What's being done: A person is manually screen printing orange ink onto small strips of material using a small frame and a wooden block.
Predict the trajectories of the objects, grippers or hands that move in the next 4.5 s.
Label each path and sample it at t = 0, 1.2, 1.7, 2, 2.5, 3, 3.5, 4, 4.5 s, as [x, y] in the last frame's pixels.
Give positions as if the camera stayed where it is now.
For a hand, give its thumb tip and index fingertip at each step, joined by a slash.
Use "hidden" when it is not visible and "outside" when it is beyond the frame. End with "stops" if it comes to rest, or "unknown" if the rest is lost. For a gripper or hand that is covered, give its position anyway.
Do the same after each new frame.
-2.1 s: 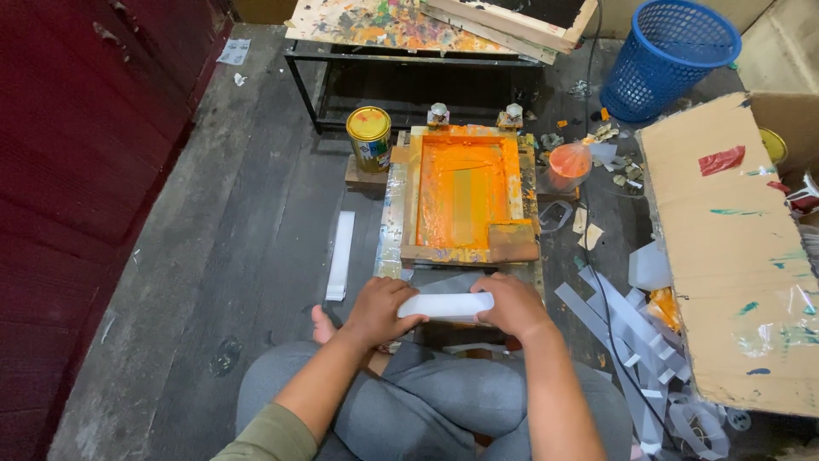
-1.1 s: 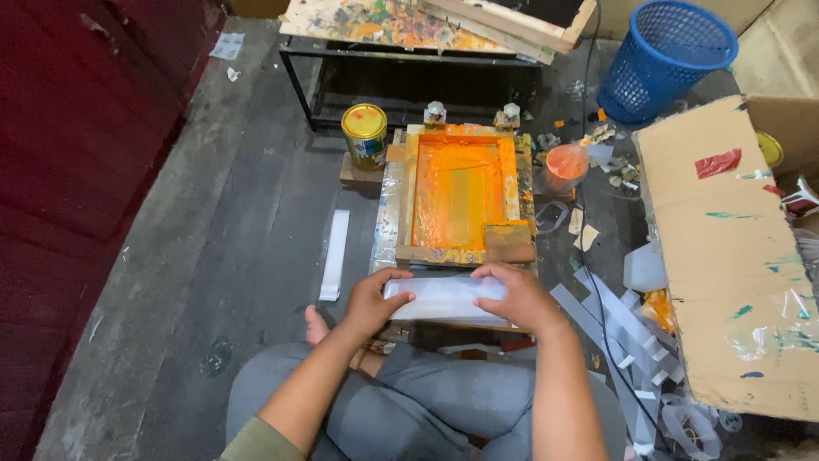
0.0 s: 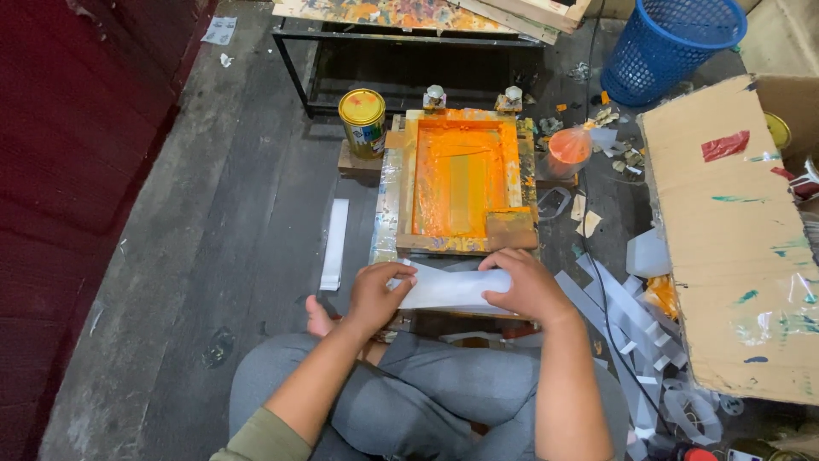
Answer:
stack of white translucent strips: [453, 293] [439, 271] stops
single translucent white strip: [450, 278] [465, 250] [489, 279] [490, 278] [476, 266] [445, 251] [425, 241] [422, 240] [404, 242]
left hand: [410, 282]/[415, 274] [403, 253]/[398, 246] [435, 278]/[424, 267] [436, 276]/[425, 268] [413, 260]/[406, 255] [387, 245]/[382, 240] [369, 237]/[363, 233] [364, 238]/[358, 232] [407, 250]/[419, 237]
right hand: [487, 295]/[483, 271] [463, 258]/[460, 230] [431, 271]/[429, 252] [440, 268]/[431, 261] [460, 258]/[452, 248] [468, 251]/[462, 242] [478, 245]/[472, 234] [483, 245]/[477, 231] [473, 257]/[463, 240]

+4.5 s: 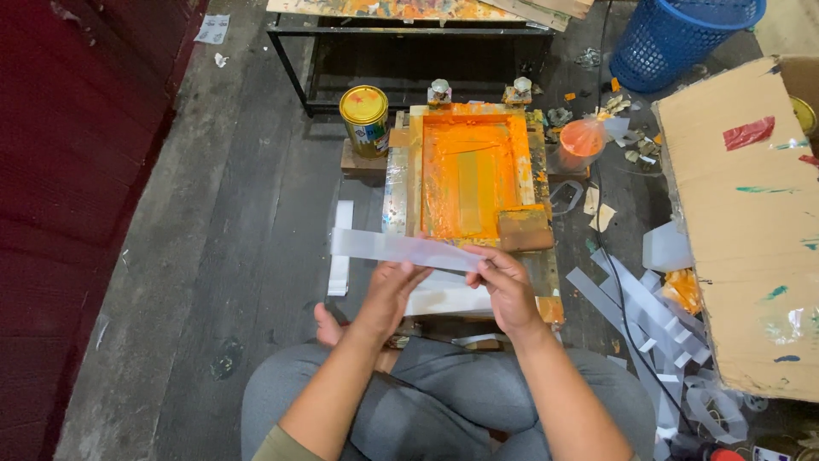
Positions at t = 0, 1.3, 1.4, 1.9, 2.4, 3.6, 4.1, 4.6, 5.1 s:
single translucent white strip: [408, 250] [439, 246] [442, 245] [445, 243] [453, 244] [518, 287] [490, 275] [450, 259] [418, 250]
left hand: [411, 260]/[423, 244] [389, 243]/[396, 254] [385, 237]/[394, 247] [380, 247]/[378, 242] [379, 248]/[383, 229] [449, 287]/[435, 272] [428, 270]/[418, 259] [389, 253]/[373, 243] [360, 244]/[342, 239]
right hand: [481, 262]/[469, 244] [510, 258]/[500, 236] [514, 257]/[503, 235] [514, 254]/[504, 241] [523, 261]/[508, 244] [451, 279]/[437, 275] [466, 269]/[455, 257] [480, 260]/[471, 250] [483, 257]/[475, 246]

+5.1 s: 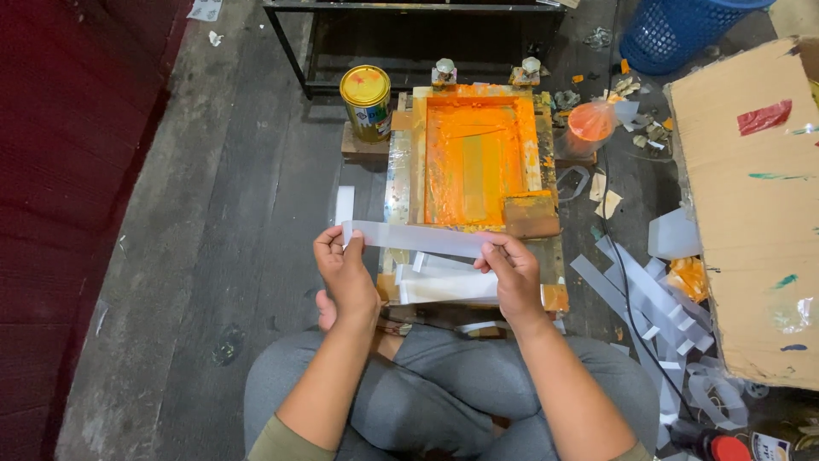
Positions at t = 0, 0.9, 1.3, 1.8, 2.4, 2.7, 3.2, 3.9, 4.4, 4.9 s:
single translucent white strip: [420, 238] [403, 243] [385, 255] [386, 252] [412, 239] [420, 236] [429, 233] [441, 241] [447, 254] [457, 262]
left hand: [360, 231]/[341, 226] [433, 257]/[441, 225] [455, 276]/[459, 271] [448, 262]/[447, 264] [416, 238]/[421, 243] [401, 231]/[405, 234] [371, 221]/[370, 217] [379, 223]/[377, 221] [404, 235]/[388, 232] [419, 245]/[406, 232]
right hand: [486, 245]/[478, 234] [476, 255]/[466, 239] [455, 274]/[445, 253] [457, 273]/[445, 251] [481, 256]/[474, 246] [490, 253]/[484, 244] [497, 250]/[493, 242] [468, 263]/[468, 259] [450, 271]/[454, 272] [446, 278]/[446, 277]

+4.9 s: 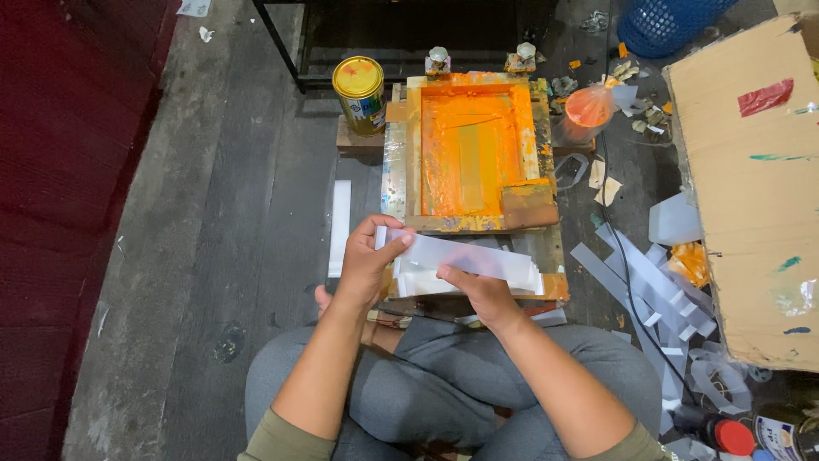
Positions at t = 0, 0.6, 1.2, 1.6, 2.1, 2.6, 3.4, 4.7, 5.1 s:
single translucent white strip: [453, 254] [463, 238] [460, 236] [454, 252] [451, 258] [476, 214] [453, 180] [470, 217] hidden
orange-inked wooden screen frame: [473, 150] [473, 150] [473, 150] [473, 151] [475, 154] [474, 97] [476, 88] [467, 135] [467, 149]
wooden squeegee block: [529, 204] [529, 204] [529, 204] [527, 198] [529, 198] [562, 103] [560, 81] [516, 172] [501, 195]
left hand: [413, 238]/[400, 225] [420, 249]/[411, 233] [445, 285]/[448, 257] [438, 278]/[443, 247] [435, 284]/[443, 250] [448, 258]/[458, 228] [468, 246]/[459, 222] [459, 242]/[460, 220] [404, 235]/[400, 205]
right hand: [443, 270]/[442, 269] [458, 254]/[463, 255] [467, 248]/[471, 248] [505, 241]/[507, 197] [501, 230]/[505, 204] [516, 139]/[517, 115] [514, 130]/[513, 108] [500, 216]/[500, 153] [489, 228]/[487, 175]

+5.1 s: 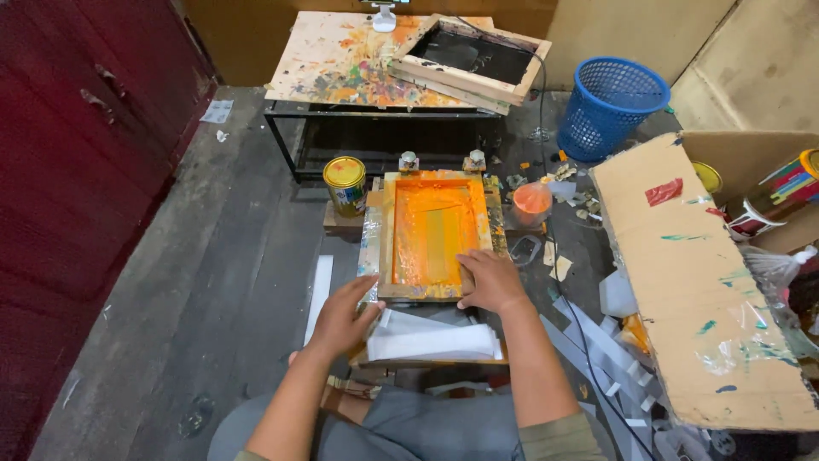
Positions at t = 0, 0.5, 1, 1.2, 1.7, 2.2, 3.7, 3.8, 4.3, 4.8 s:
wooden squeegee block: [468, 274] [438, 239] [429, 231] [432, 260] [433, 262] [423, 218] [430, 233] [429, 220] [421, 235] [424, 267]
left hand: [381, 306]/[379, 279] [399, 313]/[393, 276] [398, 315]/[385, 284] [398, 321]/[384, 292] [394, 317]/[385, 296] [395, 302]/[383, 288] [391, 303]/[379, 270] [395, 302]/[380, 269] [397, 302]/[383, 265] [392, 309]/[381, 274]
right hand: [461, 305]/[457, 257] [447, 244]/[436, 234] [435, 244]/[426, 225] [438, 272]/[434, 266] [443, 264]/[440, 270] [436, 223]/[432, 224] [438, 242]/[437, 246] [437, 229]/[435, 235] [424, 240]/[426, 232] [433, 279]/[429, 266]

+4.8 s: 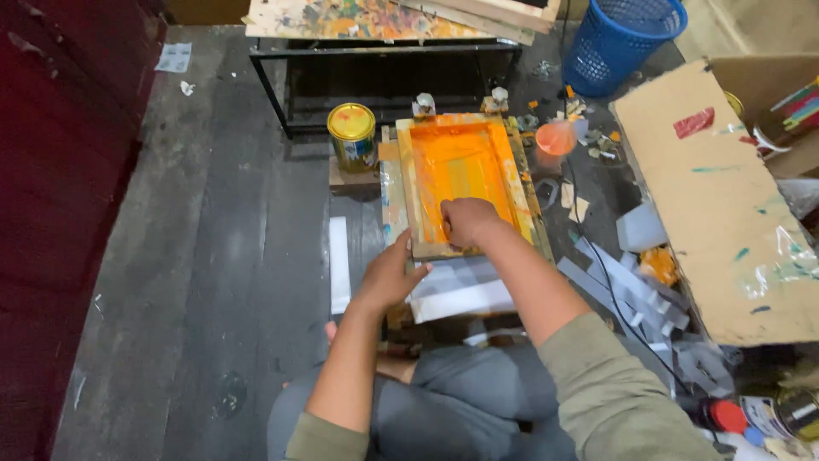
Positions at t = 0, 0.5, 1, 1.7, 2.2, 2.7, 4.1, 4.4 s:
wooden squeegee block: [448, 222] [457, 234] [444, 182] [458, 237] [455, 219] [446, 194] [452, 207] [460, 238]
left hand: [428, 269]/[407, 233] [429, 267]/[410, 232] [433, 262]/[408, 230] [427, 272]/[405, 235] [435, 272]/[417, 237] [435, 267]/[418, 233] [436, 263]/[417, 236] [433, 272]/[418, 248]
right hand: [457, 233]/[449, 220] [467, 236]/[455, 236] [450, 189]/[448, 187] [469, 248]/[452, 239] [466, 225]/[454, 226] [452, 203]/[445, 195] [461, 219]/[448, 197] [473, 246]/[459, 241]

